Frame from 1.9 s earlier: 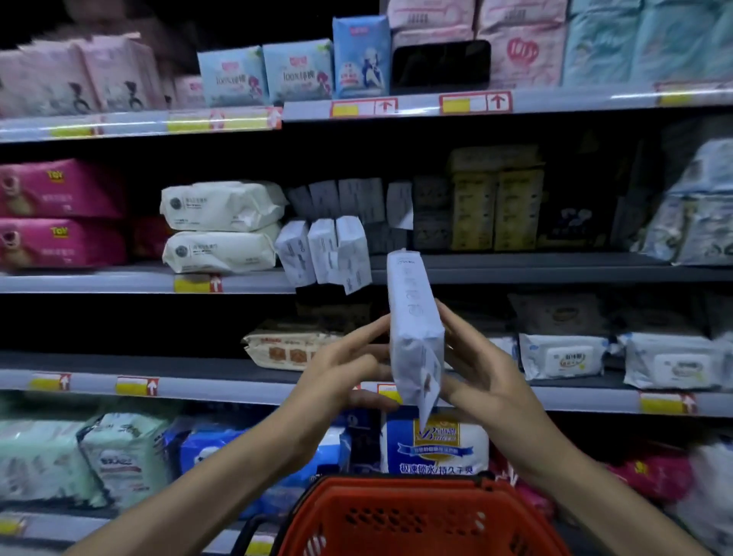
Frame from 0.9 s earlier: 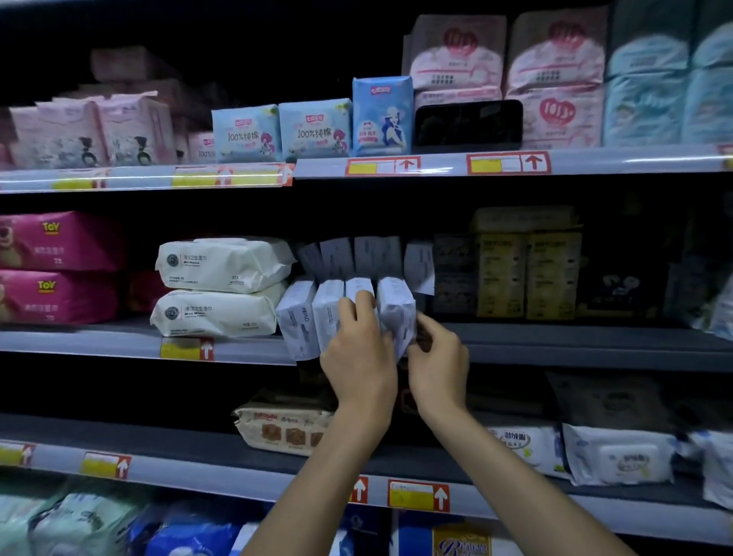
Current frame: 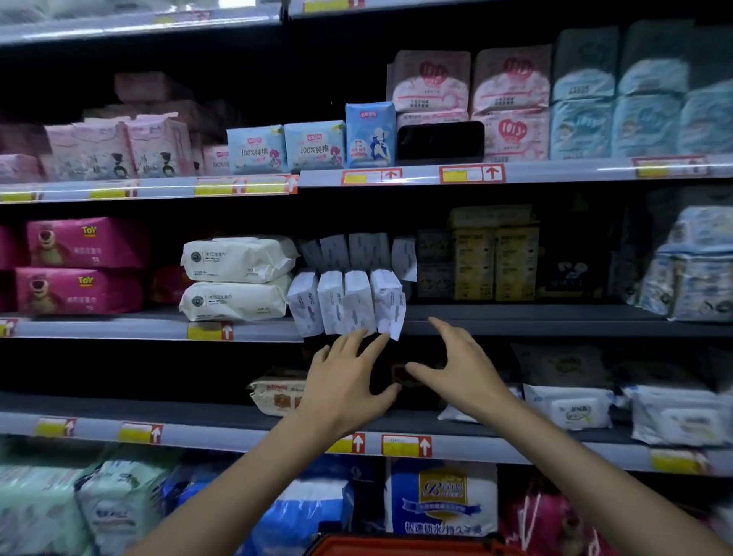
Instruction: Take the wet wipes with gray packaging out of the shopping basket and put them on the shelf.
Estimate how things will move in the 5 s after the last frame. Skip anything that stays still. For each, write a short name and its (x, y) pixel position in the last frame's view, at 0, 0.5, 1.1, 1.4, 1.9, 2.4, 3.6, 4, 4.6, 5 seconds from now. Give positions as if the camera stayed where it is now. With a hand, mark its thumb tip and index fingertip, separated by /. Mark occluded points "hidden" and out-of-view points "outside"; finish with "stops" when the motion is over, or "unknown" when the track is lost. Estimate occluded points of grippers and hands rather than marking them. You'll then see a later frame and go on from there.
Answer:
left hand: (398, 379)/(385, 323) (414, 509)/(402, 439) outside outside outside outside (370, 554)/outside outside outside outside
right hand: (406, 361)/(431, 313) (437, 523)/(450, 437) outside outside outside outside outside outside outside outside

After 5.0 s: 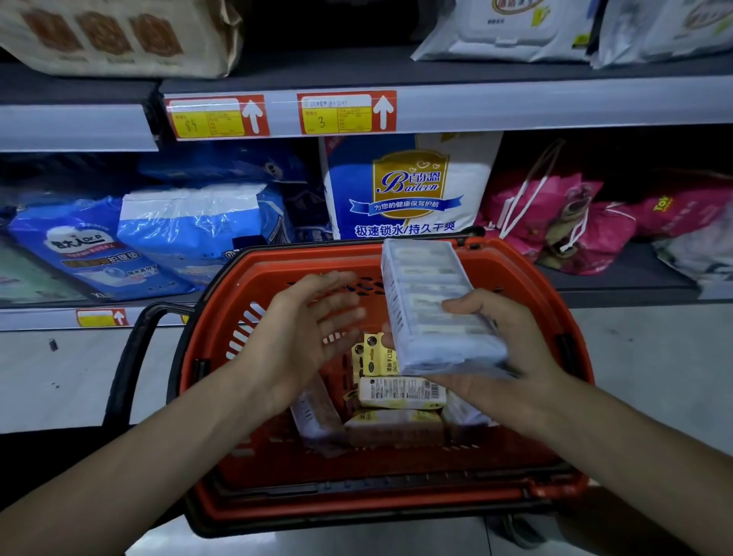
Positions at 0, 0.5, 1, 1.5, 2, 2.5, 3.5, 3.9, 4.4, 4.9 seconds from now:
gray wet wipes pack: (438, 307) (419, 316) (363, 302) (361, 262) (401, 152) hidden outside outside outside outside
left hand: (337, 277)/(360, 279) (384, 294)/(382, 272) (351, 269)/(386, 274) (336, 218)/(372, 224) (351, 74)/(417, 122) unknown
right hand: (442, 309)/(416, 300) (409, 332)/(410, 287) (401, 306)/(392, 264) (396, 351)/(391, 247) (461, 347)/(474, 102) unknown

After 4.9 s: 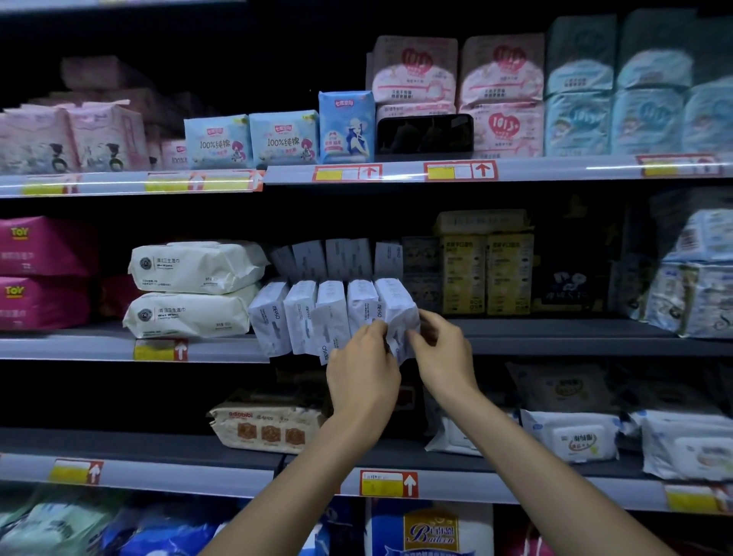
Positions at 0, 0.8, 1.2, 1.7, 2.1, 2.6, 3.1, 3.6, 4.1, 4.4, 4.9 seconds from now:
left hand: (379, 347)/(385, 346) (401, 468)/(380, 395) outside/(388, 543) outside outside outside outside outside outside outside outside
right hand: (412, 330)/(409, 312) (416, 451)/(441, 384) outside/(449, 533) outside outside outside outside outside outside outside outside

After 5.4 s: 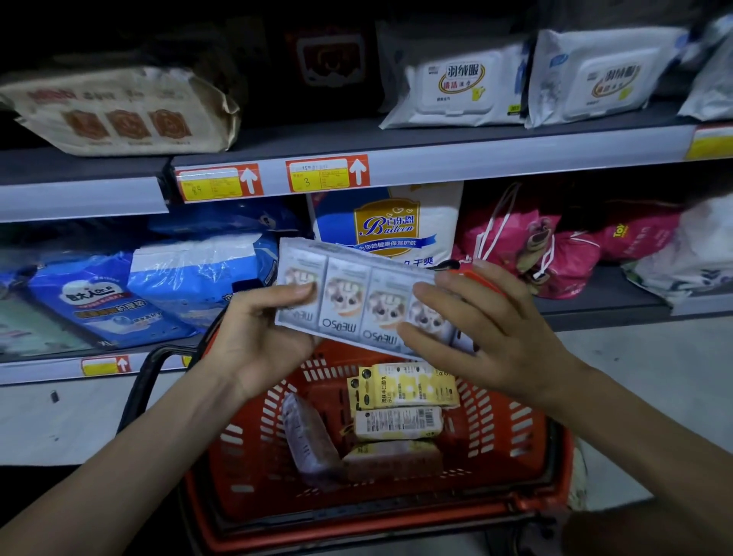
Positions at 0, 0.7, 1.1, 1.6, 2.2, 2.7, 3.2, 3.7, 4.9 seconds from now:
gray wet wipes pack: (372, 300) (312, 256) (126, 45) hidden hidden hidden hidden hidden hidden
left hand: (319, 294)/(338, 268) (171, 189)/(268, 206) (130, 201)/(70, 49) unknown
right hand: (424, 318)/(410, 306) (371, 327)/(371, 259) (236, 215)/(276, 110) unknown

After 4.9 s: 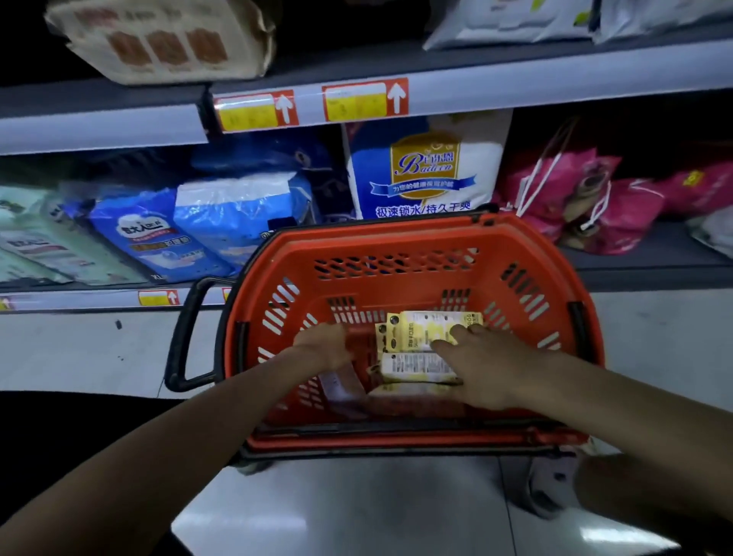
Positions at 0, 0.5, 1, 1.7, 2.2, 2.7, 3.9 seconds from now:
gray wet wipes pack: (340, 381) (331, 385) (349, 367) (400, 306) (406, 270) (428, 253) hidden
left hand: (352, 354)/(343, 347) (355, 391)/(344, 373) (352, 379)/(342, 322) (395, 319)/(407, 295) (385, 267)/(398, 241) (337, 229)/(366, 221) outside
right hand: (443, 389)/(435, 340) (475, 383)/(467, 371) (477, 375)/(474, 367) (408, 285)/(415, 268) (391, 274)/(412, 243) (460, 229)/(424, 223) unknown

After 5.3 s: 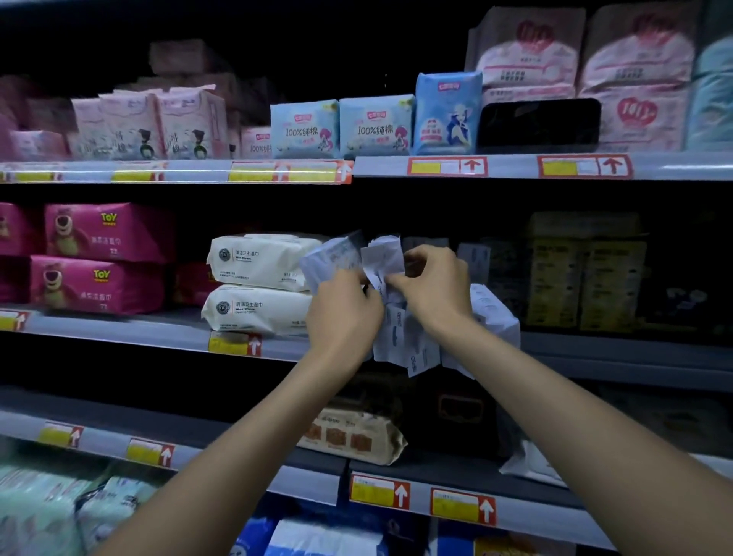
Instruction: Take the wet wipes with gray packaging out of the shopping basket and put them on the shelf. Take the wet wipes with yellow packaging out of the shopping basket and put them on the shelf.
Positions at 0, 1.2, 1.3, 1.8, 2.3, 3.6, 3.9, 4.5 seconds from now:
left hand: (363, 295)/(371, 306) outside/(442, 456) outside/(445, 502) outside outside outside outside outside
right hand: (393, 276)/(399, 268) outside/(536, 442) outside/(540, 494) outside outside outside outside outside

